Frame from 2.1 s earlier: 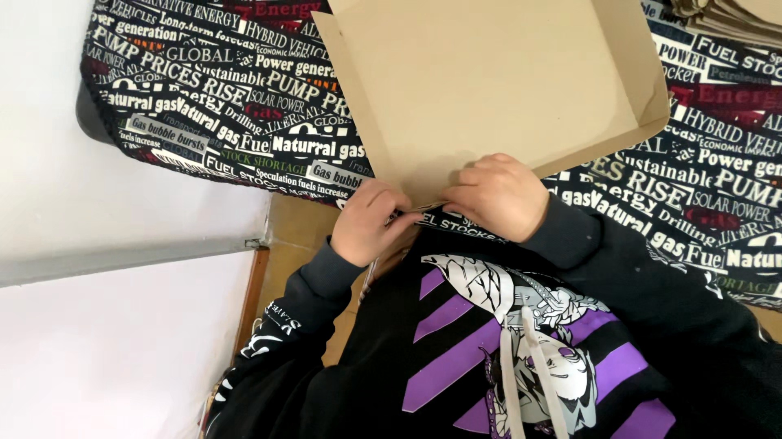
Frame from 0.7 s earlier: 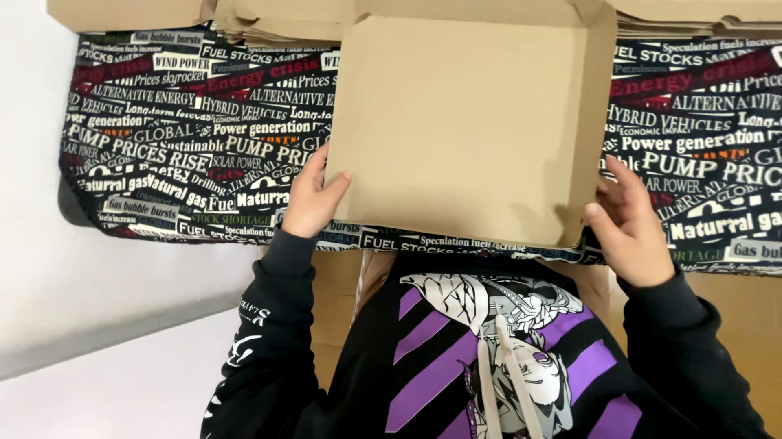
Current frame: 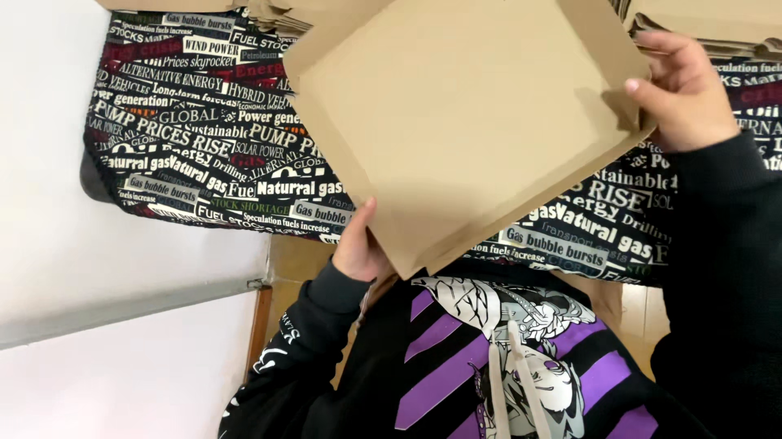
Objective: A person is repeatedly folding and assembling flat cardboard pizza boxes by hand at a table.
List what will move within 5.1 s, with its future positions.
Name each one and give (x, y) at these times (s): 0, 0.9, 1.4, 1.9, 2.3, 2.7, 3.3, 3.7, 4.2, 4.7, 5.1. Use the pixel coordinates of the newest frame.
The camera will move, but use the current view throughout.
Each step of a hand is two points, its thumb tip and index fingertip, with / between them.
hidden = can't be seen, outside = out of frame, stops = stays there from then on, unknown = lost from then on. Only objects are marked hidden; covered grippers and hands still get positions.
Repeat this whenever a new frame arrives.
brown cardboard pizza box base: (464, 110) (519, 129) (538, 135) (552, 138) (508, 159) (531, 175) (513, 98) (514, 113) (523, 113) stops
left hand: (377, 204)/(399, 183) (389, 229)/(384, 190) (418, 240)/(418, 235) (444, 263)/(445, 251) (354, 91)/(374, 63) (429, 62)/(451, 41) (396, 187)/(376, 141) (377, 202)/(384, 191) (381, 193)/(379, 191) stops
right hand: (628, 89)/(638, 43) (552, 255)/(538, 247) (508, 251)/(502, 241) (454, 261)/(459, 260) (446, 279)/(447, 284) (456, 292)/(453, 297) (624, 204)/(595, 206) (487, 232)/(478, 196) (466, 217)/(453, 207) stops

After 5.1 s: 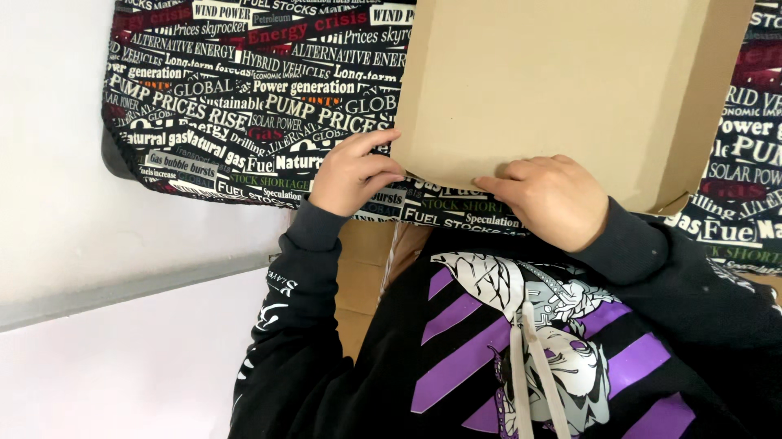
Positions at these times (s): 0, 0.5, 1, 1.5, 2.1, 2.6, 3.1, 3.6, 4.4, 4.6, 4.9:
brown cardboard pizza box base: (560, 73) (555, 62) (457, 21) (368, 3) outside stops
brown cardboard pizza box lid with small dark spots: outside outside outside outside outside outside (729, 120) (721, 125) (718, 124) (721, 119) (696, 126)
left hand: (401, 172)/(399, 170) (415, 185)/(419, 159) (316, 145)/(323, 141) (278, 120)/(284, 97) (371, 165)/(369, 155) (487, 192)/(491, 168) (538, 228)/(535, 225) (548, 228)/(536, 225) (563, 230)/(559, 220) (552, 105)/(550, 87) outside
right hand: (496, 193)/(481, 183) (486, 198)/(472, 186) (710, 175)/(735, 131) outside outside (644, 170)/(641, 162) (577, 229)/(579, 219) (572, 228)/(573, 223) (580, 249)/(574, 247) (720, 262)/(758, 225) (777, 277)/(705, 286)

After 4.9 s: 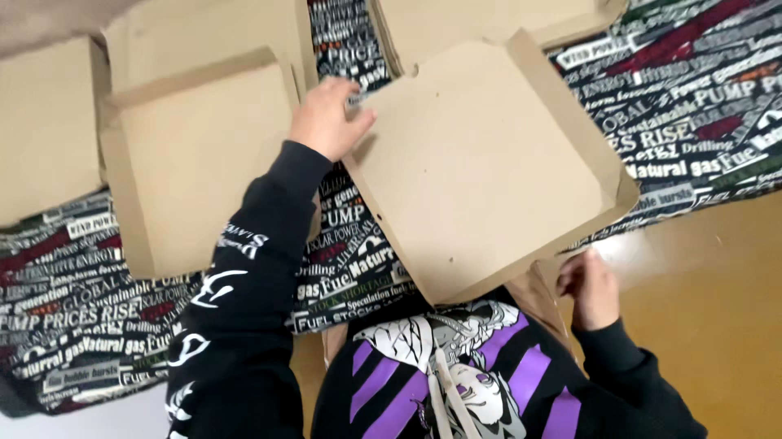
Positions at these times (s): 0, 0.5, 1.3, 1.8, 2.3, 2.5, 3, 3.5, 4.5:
brown cardboard pizza box lid with small dark spots: (483, 171) (523, 155) (507, 154) (509, 152) (520, 154) (522, 151) (521, 157) (520, 163) (498, 148)
left hand: (374, 116)/(358, 93) (366, 138)/(362, 142) (433, 277)/(435, 262) (419, 264)/(419, 258) (436, 253)/(430, 257) (437, 248)/(429, 253) (412, 217)/(401, 200) (395, 105)/(379, 90) (364, 76)/(373, 68)
right hand: (592, 248)/(561, 275) (615, 213)/(604, 236) (513, 211)/(517, 183) (443, 259)/(447, 256) (451, 258)/(448, 258) (451, 256)/(448, 256) (501, 282)/(501, 260) (625, 232)/(632, 229) (572, 246)/(575, 234)

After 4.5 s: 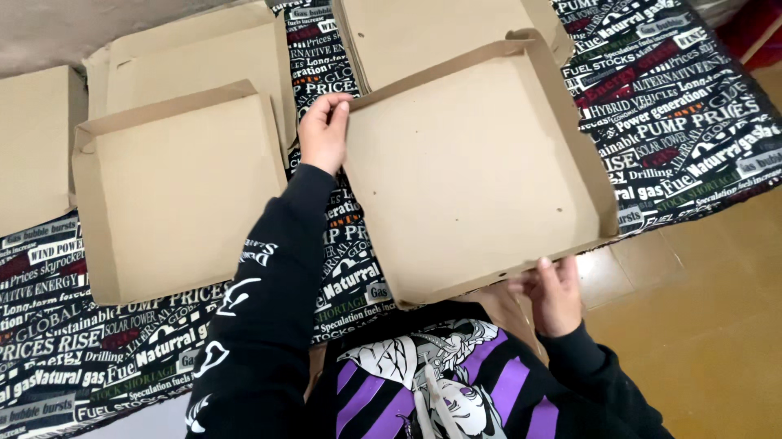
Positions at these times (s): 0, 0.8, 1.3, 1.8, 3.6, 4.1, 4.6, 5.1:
brown cardboard pizza box base: (183, 195) (183, 195) (183, 195) (183, 195) (192, 201) (233, 259) (156, 267) (156, 267)
brown cardboard pizza box lid with small dark spots: (470, 173) (441, 195) (430, 198) (426, 197) hidden hidden (244, 248) (272, 279)
left hand: (344, 106)/(352, 99) (393, 96)/(385, 96) (476, 94)/(472, 93) (475, 91)/(466, 95) (276, 270)/(272, 270) (297, 323)/(291, 298) outside/(84, 178) (145, 268)/(209, 260)
right hand: (543, 265)/(545, 254) (502, 84)/(503, 76) (503, 86)/(502, 85) (497, 90)/(496, 89) unknown

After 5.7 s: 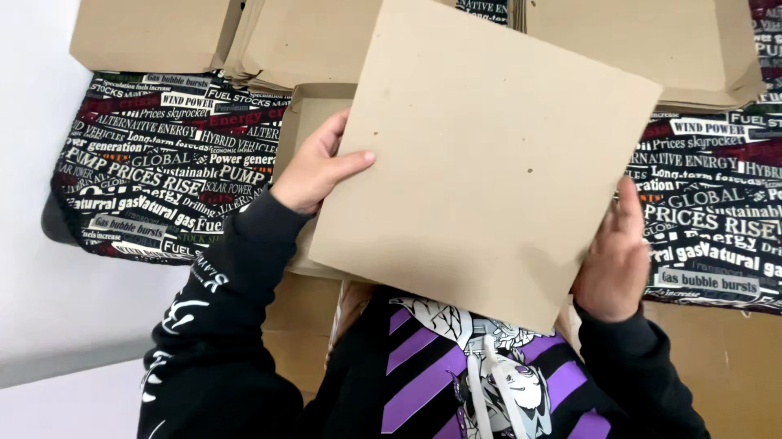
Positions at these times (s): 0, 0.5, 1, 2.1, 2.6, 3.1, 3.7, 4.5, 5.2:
brown cardboard pizza box lid with small dark spots: (483, 165) (414, 171) (371, 171) (386, 173) (388, 171) (405, 186) (415, 198) stops
left hand: (371, 157)/(370, 110) (322, 156)/(309, 118) (269, 165)/(263, 136) (274, 169)/(275, 158) (271, 118)/(293, 129) (320, 84)/(307, 97) (315, 92)/(313, 113) (319, 103)/(315, 120) (315, 99)/(298, 122)
right hand: (645, 255)/(640, 186) (518, 165)/(504, 158) (465, 174)/(449, 150) (472, 127)/(484, 111) (483, 88)/(482, 77) (491, 87)/(496, 85) (482, 82)/(484, 85) (461, 92)/(472, 100) (463, 90)/(467, 99)

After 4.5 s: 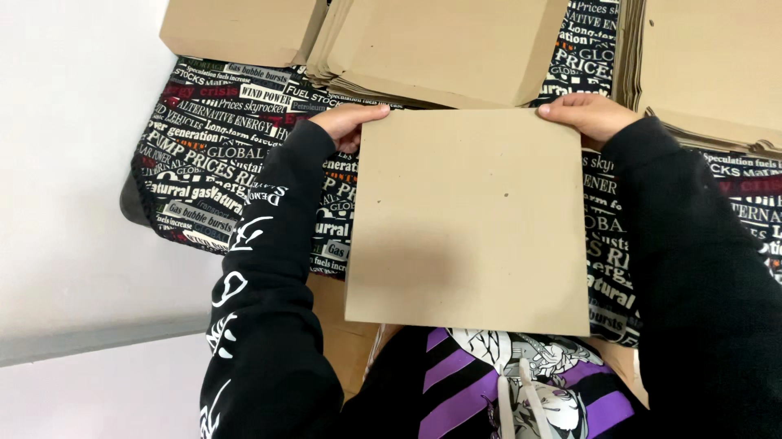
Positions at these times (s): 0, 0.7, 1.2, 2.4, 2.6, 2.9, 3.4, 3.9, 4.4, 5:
brown cardboard pizza box lid with small dark spots: (468, 213) (469, 213) (497, 205) (521, 216) (520, 215) (518, 223) (519, 223) (514, 233) (509, 232) (511, 219)
left hand: (389, 107)/(381, 123) (387, 104)/(366, 124) (392, 104)/(387, 101) (432, 114)/(421, 127) (433, 117)/(419, 126) (435, 123)/(431, 127) (439, 119)/(430, 128) (431, 147)/(426, 141) (415, 235)/(401, 197) (387, 270)/(397, 254)
right hand: (538, 111)/(547, 120) (542, 110)/(542, 118) (569, 104)/(571, 118) (599, 120)/(608, 124) (598, 121)/(606, 127) (594, 128)/(598, 135) (597, 132)/(600, 139) (599, 139)/(599, 144) (594, 226)/(608, 200) (625, 291)/(614, 267)

